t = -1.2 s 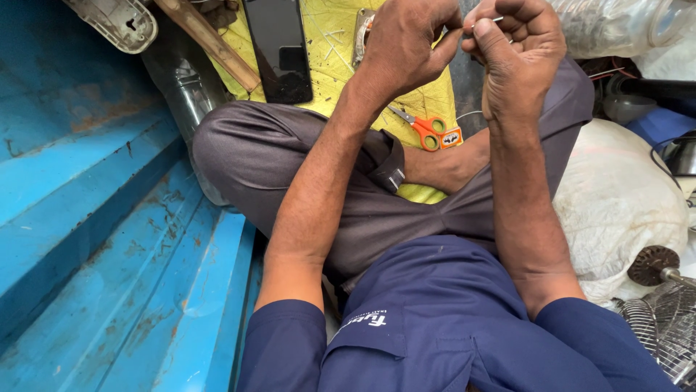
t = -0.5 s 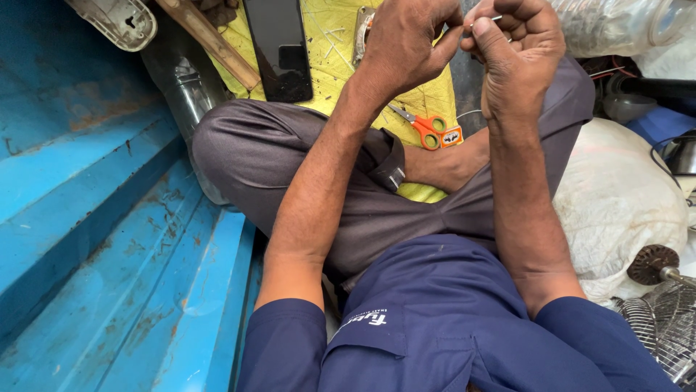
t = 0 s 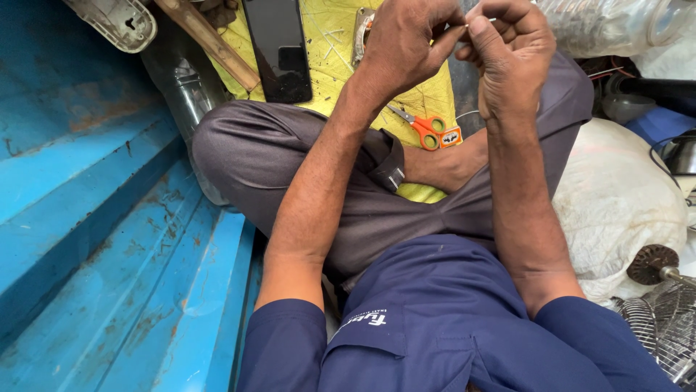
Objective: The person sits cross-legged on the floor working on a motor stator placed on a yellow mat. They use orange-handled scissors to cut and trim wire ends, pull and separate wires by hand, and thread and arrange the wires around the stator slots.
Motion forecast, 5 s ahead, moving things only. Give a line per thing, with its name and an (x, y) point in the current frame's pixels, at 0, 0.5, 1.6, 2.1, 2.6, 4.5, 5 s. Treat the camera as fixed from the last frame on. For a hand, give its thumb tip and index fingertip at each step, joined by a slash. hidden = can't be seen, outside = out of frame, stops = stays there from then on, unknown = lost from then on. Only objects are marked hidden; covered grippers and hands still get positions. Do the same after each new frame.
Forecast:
short white wire piece: (476, 23) (473, 20) (459, 20) hidden hidden hidden hidden
left hand: (466, 25)/(453, 29) (452, 20)/(447, 16) (454, 25)/(449, 15) (403, 5)/(399, 1) (422, 13)/(418, 5) outside/(333, 12) (320, 32)/(314, 31)
right hand: (477, 20)/(487, 11) (485, 16)/(489, 9) (468, 18)/(472, 14) outside/(487, 10) outside/(492, 8) (491, 48)/(495, 34) (423, 133)/(426, 120)

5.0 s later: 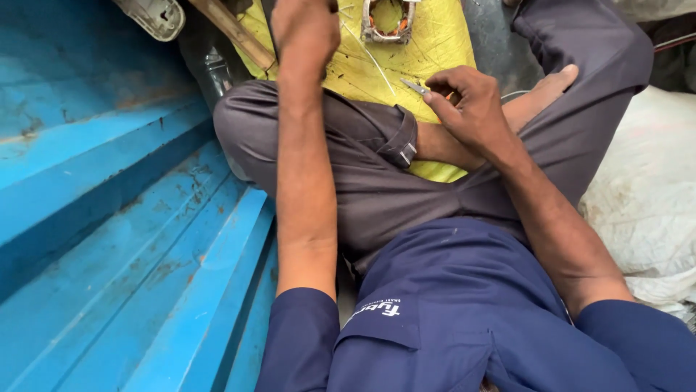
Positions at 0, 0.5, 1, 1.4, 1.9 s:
left hand: (331, 7)/(325, 7) outside (417, 71)/(409, 45) (420, 45)/(417, 41) (416, 40)/(417, 35)
right hand: (430, 96)/(433, 83) (435, 99)/(439, 89) (426, 72)/(414, 67) (450, 60)/(444, 62) (435, 52)/(437, 47)

